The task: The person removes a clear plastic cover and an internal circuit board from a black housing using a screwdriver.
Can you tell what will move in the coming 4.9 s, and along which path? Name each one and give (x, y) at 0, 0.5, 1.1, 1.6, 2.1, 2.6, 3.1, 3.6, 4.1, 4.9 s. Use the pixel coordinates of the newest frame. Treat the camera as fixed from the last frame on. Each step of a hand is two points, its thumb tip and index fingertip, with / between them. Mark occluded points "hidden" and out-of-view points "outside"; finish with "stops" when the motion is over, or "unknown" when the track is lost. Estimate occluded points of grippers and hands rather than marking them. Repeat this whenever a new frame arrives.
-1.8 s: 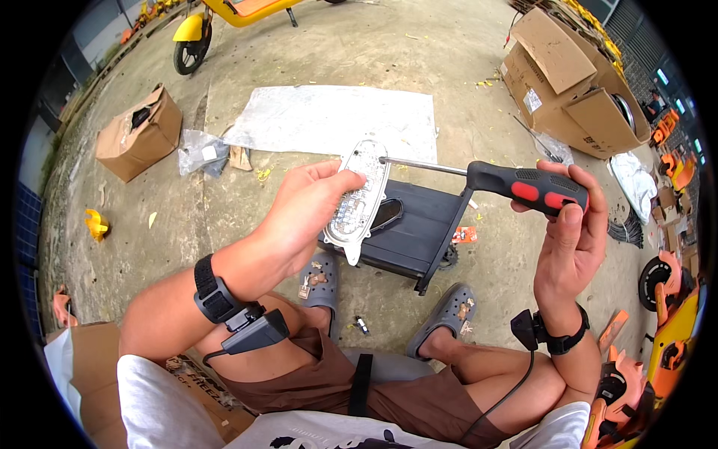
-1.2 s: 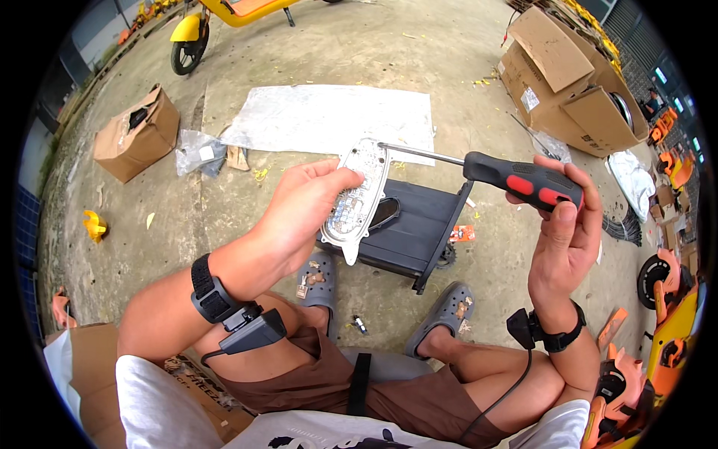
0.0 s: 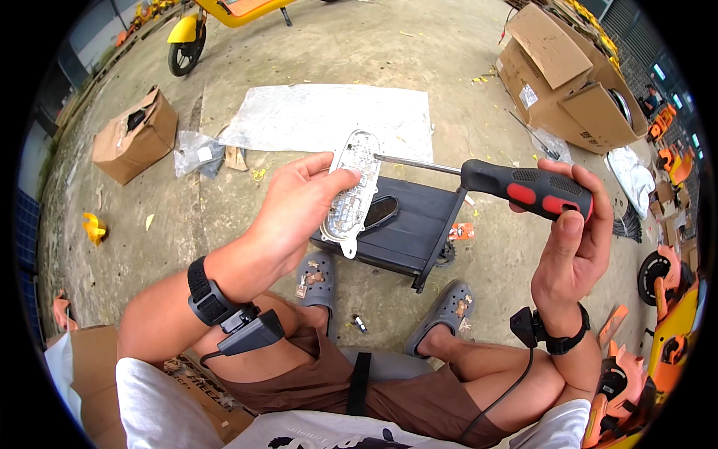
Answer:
white oval LED light module: (351, 190) (351, 190) (355, 197) (360, 205) (365, 211) (371, 220) stops
black and red screwdriver: (497, 181) (499, 180) (500, 182) (497, 191) (511, 186) (514, 189) (512, 190) (511, 188) (513, 185) (512, 178)
left hand: (356, 172)/(366, 169) (356, 173)/(367, 172) (364, 182)/(373, 178) (369, 190)/(378, 187) (374, 197)/(381, 191) (384, 206)/(389, 204) (379, 206)/(387, 204) unknown
right hand: (574, 218)/(577, 160) (576, 212)/(576, 161) (574, 210)/(585, 149) (559, 217)/(584, 162) (583, 212)/(607, 147) (595, 217)/(621, 154) (596, 217)/(616, 176) (600, 216)/(606, 174) (598, 206)/(614, 172) (598, 200)/(608, 167)

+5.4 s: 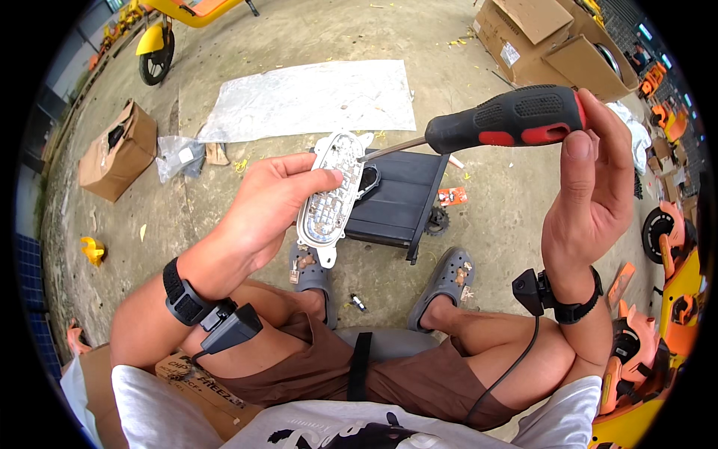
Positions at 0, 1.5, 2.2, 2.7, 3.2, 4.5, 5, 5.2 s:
right hand: (587, 142)/(586, 90) (576, 145)/(590, 99) (568, 146)/(592, 102) (568, 151)/(593, 94) (565, 150)/(594, 98) (569, 148)/(597, 102) (573, 155)/(597, 109) (569, 149)/(596, 99)

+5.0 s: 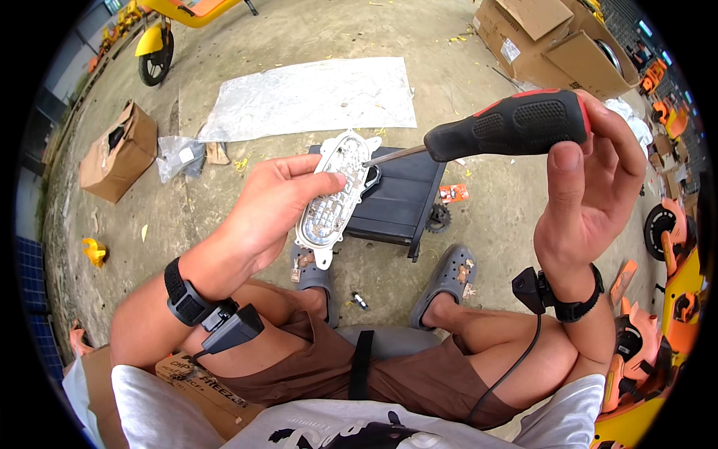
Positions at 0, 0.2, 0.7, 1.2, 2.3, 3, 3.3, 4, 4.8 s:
white oval LED light module: (333, 193) (335, 192) (334, 194) (331, 191) (323, 178) (293, 148) (288, 149) (285, 150) (295, 152)
black and red screwdriver: (478, 134) (480, 127) (482, 141) (476, 130) (472, 122) (391, 171) (375, 179) (372, 181) (470, 107)
left hand: (343, 179)/(353, 174) (344, 182)/(356, 174) (344, 182)/(354, 176) (339, 180)/(352, 173) (329, 162)/(337, 159) (294, 142)/(307, 129) (290, 146)/(302, 132) (285, 146)/(298, 126) (283, 136)/(306, 131)
right hand: (572, 149)/(597, 103) (568, 143)/(595, 92) (569, 144)/(590, 107) (572, 154)/(598, 101) (553, 126)/(556, 77) (417, 164)/(421, 149) (396, 177)/(396, 158) (392, 179)/(392, 162) (557, 110)/(534, 90)

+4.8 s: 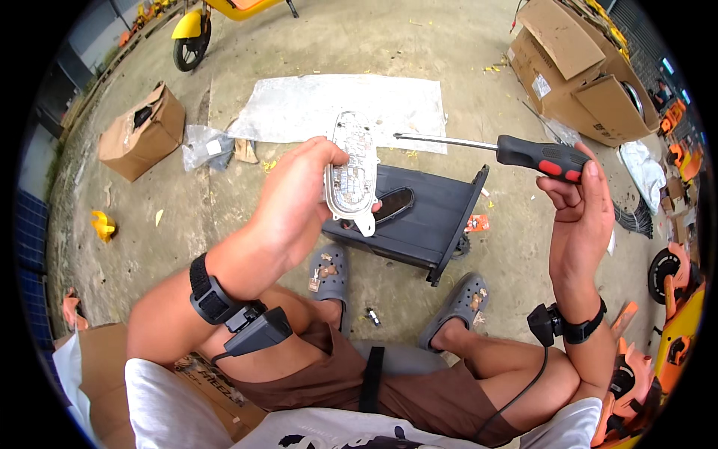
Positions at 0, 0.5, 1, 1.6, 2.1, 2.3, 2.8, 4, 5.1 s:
white oval LED light module: (351, 169) (373, 182) (368, 184) (366, 184) (366, 182) (366, 181) (369, 182) (370, 186) (363, 190)
black and red screwdriver: (516, 152) (501, 162) (480, 179) (474, 179) (474, 178) (473, 178) (473, 178) (502, 187) (484, 218)
left hand: (343, 152)/(362, 150) (348, 139)/(385, 149) (344, 137)/(379, 150) (345, 143)/(380, 153) (347, 147)/(379, 157) (345, 147)/(376, 154) (349, 147)/(378, 152) (354, 150)/(382, 159) (356, 160)/(377, 165)
right hand: (592, 166)/(573, 144) (583, 169)/(559, 147) (565, 170)/(538, 150) (556, 169)/(530, 151) (556, 168)/(530, 151) (554, 168)/(528, 152) (553, 167)/(526, 153) (604, 198)/(585, 144) (573, 270)/(578, 174)

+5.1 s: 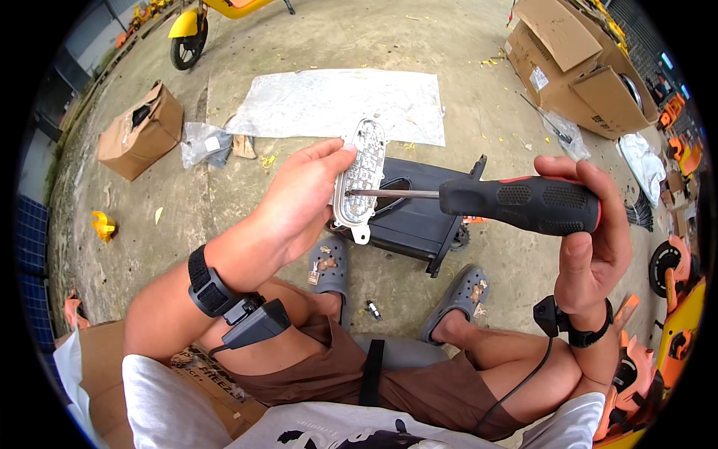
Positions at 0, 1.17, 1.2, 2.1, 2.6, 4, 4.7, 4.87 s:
white oval LED light module: (360, 177) (365, 185) (369, 184) (366, 186) (362, 186) (356, 191) stops
black and red screwdriver: (480, 199) (486, 186) (489, 187) (484, 175) (480, 175) (494, 190) (501, 190) (502, 188)
left hand: (353, 148)/(373, 153) (360, 154)/(373, 157) (361, 154)/(375, 157) (357, 161)/(370, 161) (357, 163)/(373, 163) (343, 170)/(366, 168) stops
right hand: (574, 251)/(575, 154) (606, 193)/(600, 133) (607, 196)/(599, 136) (596, 187)/(597, 132) (576, 186)/(588, 141) (537, 210)/(556, 169) (540, 211)/(561, 173) (545, 206)/(566, 171)

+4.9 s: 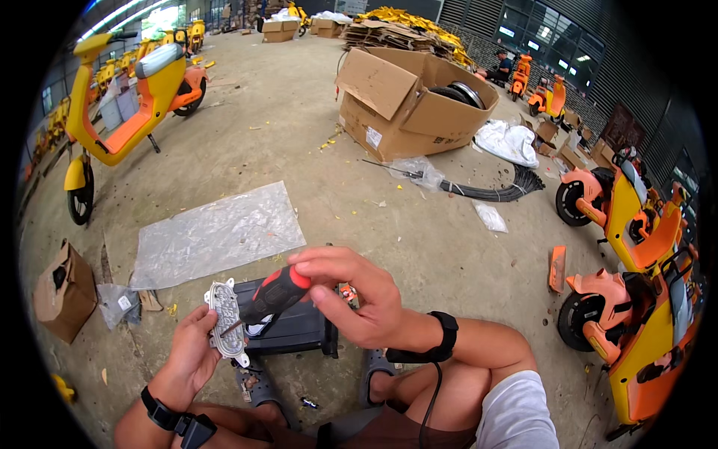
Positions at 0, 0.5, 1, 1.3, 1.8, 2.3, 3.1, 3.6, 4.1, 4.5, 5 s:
white oval LED light module: (227, 321) (227, 321) (226, 322) (227, 322) (226, 322) (233, 321) (242, 321) stops
black and red screwdriver: (264, 302) (263, 304) (262, 306) (263, 305) (264, 307) (268, 301) (275, 302) (274, 304) (278, 307) (271, 315) (277, 306)
left hand: (212, 310)/(229, 303) (212, 309)/(229, 302) (213, 309)/(230, 303) (214, 309)/(231, 303) (213, 310)/(230, 302) (220, 311)/(234, 304) (230, 308)/(243, 303) (225, 310)/(236, 302) (224, 309)/(236, 303) stops
right hand: (313, 292)/(305, 267) (320, 286)/(306, 269) (313, 295)/(298, 271) (311, 298)/(297, 269) (313, 300)/(291, 272) (323, 297)/(313, 268) (331, 293)/(321, 258) (328, 297)/(318, 256) (334, 299)/(321, 256) (331, 311)/(311, 259) (323, 315)/(334, 220)

